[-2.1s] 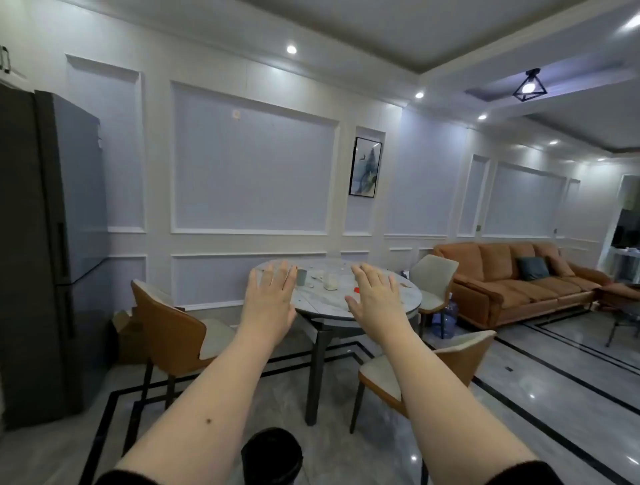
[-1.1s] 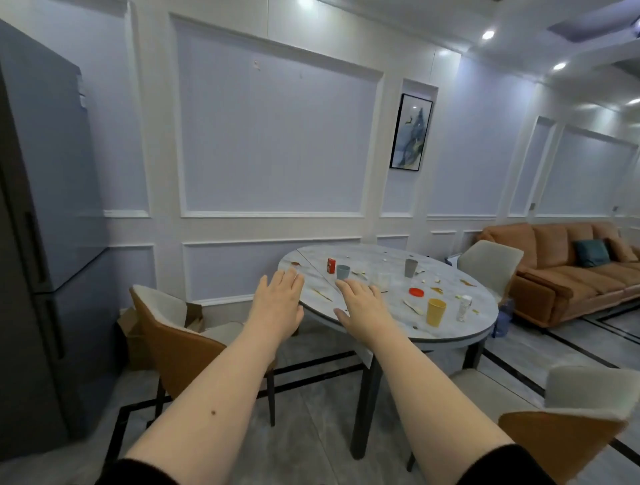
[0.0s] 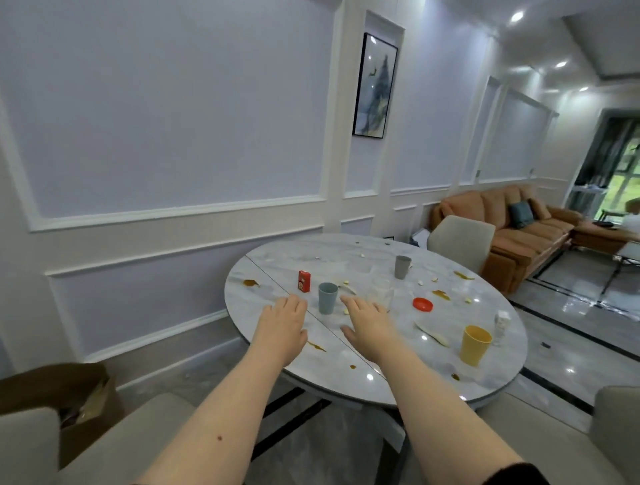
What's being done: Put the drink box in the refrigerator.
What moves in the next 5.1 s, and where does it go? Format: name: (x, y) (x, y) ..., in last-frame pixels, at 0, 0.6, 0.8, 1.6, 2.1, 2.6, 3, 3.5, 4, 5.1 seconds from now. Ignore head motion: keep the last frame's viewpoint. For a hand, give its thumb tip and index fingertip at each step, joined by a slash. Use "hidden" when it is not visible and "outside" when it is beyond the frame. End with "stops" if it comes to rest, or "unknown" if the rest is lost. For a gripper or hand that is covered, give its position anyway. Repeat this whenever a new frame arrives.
red drink box: (304, 282) (304, 282) (304, 282) (304, 280) (307, 282) (329, 265) (363, 273) (419, 287) (459, 301) (445, 295)
white and green drink carton: (501, 328) (501, 328) (501, 328) (501, 328) (501, 328) (501, 328) (501, 328) (501, 328) hidden (470, 301)
left hand: (309, 323)/(305, 296) (299, 275)/(297, 260) (305, 268)/(301, 257) (305, 284)/(296, 274) (310, 283)/(304, 281) (331, 266)/(325, 263) (367, 274)/(358, 272) (423, 291)/(414, 286) (464, 305)/(455, 298) (453, 299)/(443, 290)
right hand: (341, 321)/(342, 291) (320, 274)/(319, 264) (319, 265)/(321, 255) (309, 274)/(303, 264) (308, 276)/(304, 270) (332, 262)/(329, 253) (370, 269)/(365, 258) (428, 283)/(427, 269) (492, 301)/(490, 295) (473, 288)/(474, 284)

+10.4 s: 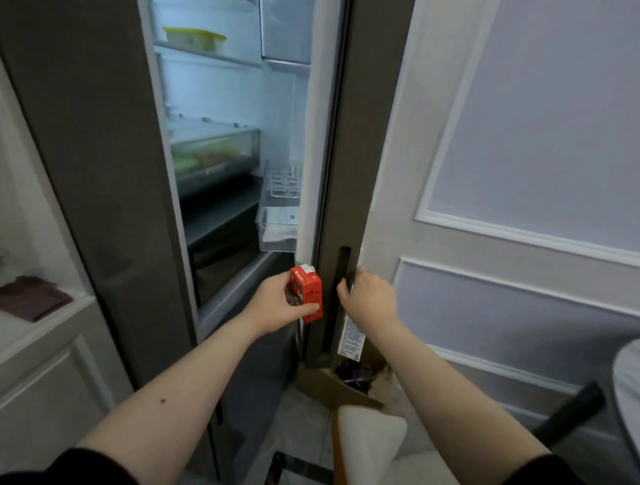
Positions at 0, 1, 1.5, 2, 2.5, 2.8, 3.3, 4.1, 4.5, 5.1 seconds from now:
red drink box: (307, 292) (301, 171) (326, 156) (342, 172) (342, 178) stops
white and green drink carton: (352, 337) (337, 195) (349, 171) (354, 177) (359, 169) (357, 172) stops
upper refrigerator door: (345, 150) (380, 108) (380, 108) (380, 108) (380, 108) (380, 108) (380, 108) (380, 108) (370, 110) (309, 102)
left hand: (317, 308)/(313, 282) (325, 193)/(317, 181) (334, 177)/(330, 158) (344, 191)/(347, 175) (342, 197)/(348, 183) (346, 194)/(354, 181) (350, 181)/(347, 168) (383, 196)/(378, 202) (371, 205)/(365, 207) (311, 216)/(314, 201)
right hand: (343, 274)/(355, 281) (358, 148)/(365, 150) (368, 147)/(371, 150) (366, 157)/(370, 162) (361, 177)/(373, 159) (361, 181)/(374, 166) (384, 177)/(398, 169) (418, 206)/(416, 206) (435, 209)/(429, 207) (356, 235)/(370, 205)

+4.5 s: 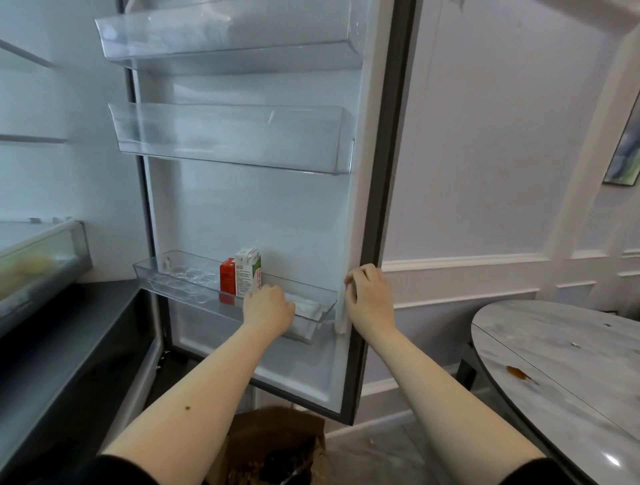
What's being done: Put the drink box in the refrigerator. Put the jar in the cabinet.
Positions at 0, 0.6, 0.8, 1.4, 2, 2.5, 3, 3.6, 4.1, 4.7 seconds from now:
upper refrigerator door: (265, 200) (218, 224) (210, 215) outside outside hidden hidden hidden hidden hidden
left hand: (285, 297)/(276, 300) (240, 363)/(234, 334) (241, 364)/(238, 313) (39, 298)/outside outside outside (338, 437)/(349, 395) outside outside outside
right hand: (354, 286)/(347, 285) (310, 366)/(313, 321) (289, 362)/(301, 307) (104, 466)/(126, 353) outside/(41, 362) (87, 454)/(101, 372) outside/(366, 424) outside outside outside

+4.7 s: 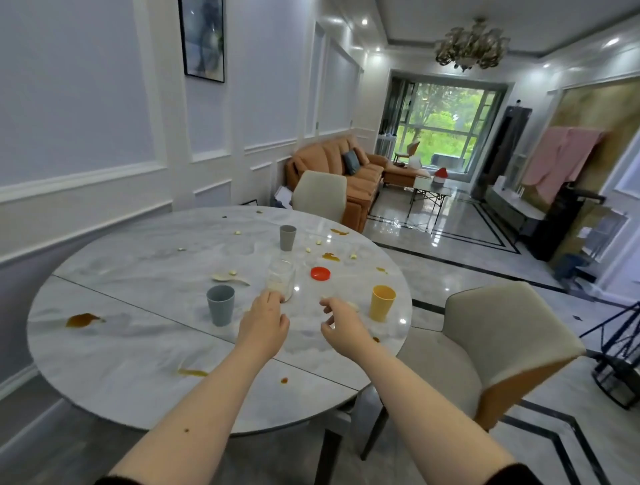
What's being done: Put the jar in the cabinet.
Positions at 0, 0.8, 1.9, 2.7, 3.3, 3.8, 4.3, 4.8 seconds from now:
clear glass jar: (280, 280) (280, 280) (285, 271) (286, 277) (287, 294) stops
red jar lid: (320, 273) (320, 273) (318, 273) (306, 261) (289, 275) stops
left hand: (284, 310)/(281, 297) (295, 273)/(273, 260) (303, 269)/(277, 267) (301, 281)/(277, 275) (306, 290)/(280, 284) stops
right hand: (321, 321)/(320, 301) (319, 271)/(316, 262) (312, 277)/(325, 263) (308, 270)/(302, 246) (294, 281)/(278, 265) stops

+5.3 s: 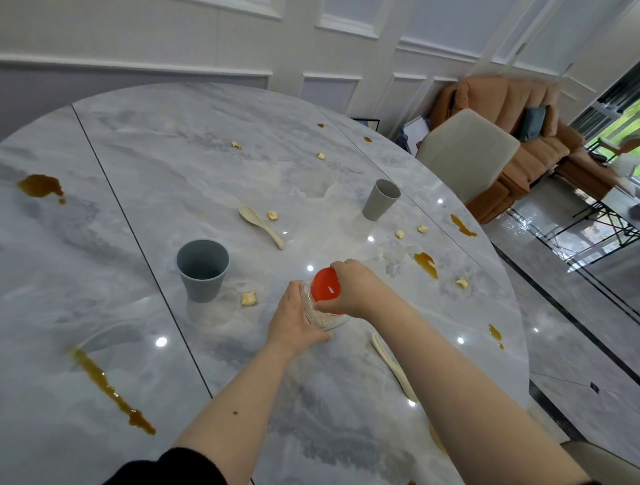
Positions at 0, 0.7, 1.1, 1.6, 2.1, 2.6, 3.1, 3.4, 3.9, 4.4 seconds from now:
clear glass jar: (322, 307) (322, 308) (321, 308) (320, 306) (321, 307) (320, 308) (319, 309) (317, 309) (318, 309) (334, 263)
red jar lid: (326, 286) (331, 292) (329, 289) (329, 287) (330, 289) (328, 288) (328, 288) (329, 288) (328, 288) (348, 237)
left hand: (337, 336)/(311, 292) (337, 336)/(310, 289) (337, 335)/(310, 291) (335, 337)/(311, 293) (336, 337)/(311, 291) (334, 338)/(311, 293) (337, 336)/(310, 290) (339, 336)/(311, 290) (341, 334)/(313, 290) (355, 290)/(320, 240)
right hand: (313, 303)/(328, 270) (329, 317)/(312, 272) (321, 311)/(313, 268) (317, 311)/(334, 267) (326, 313)/(322, 262) (313, 303)/(333, 271) (310, 298)/(341, 271) (308, 293)/(346, 279) (306, 293)/(346, 275) (323, 240)/(372, 203)

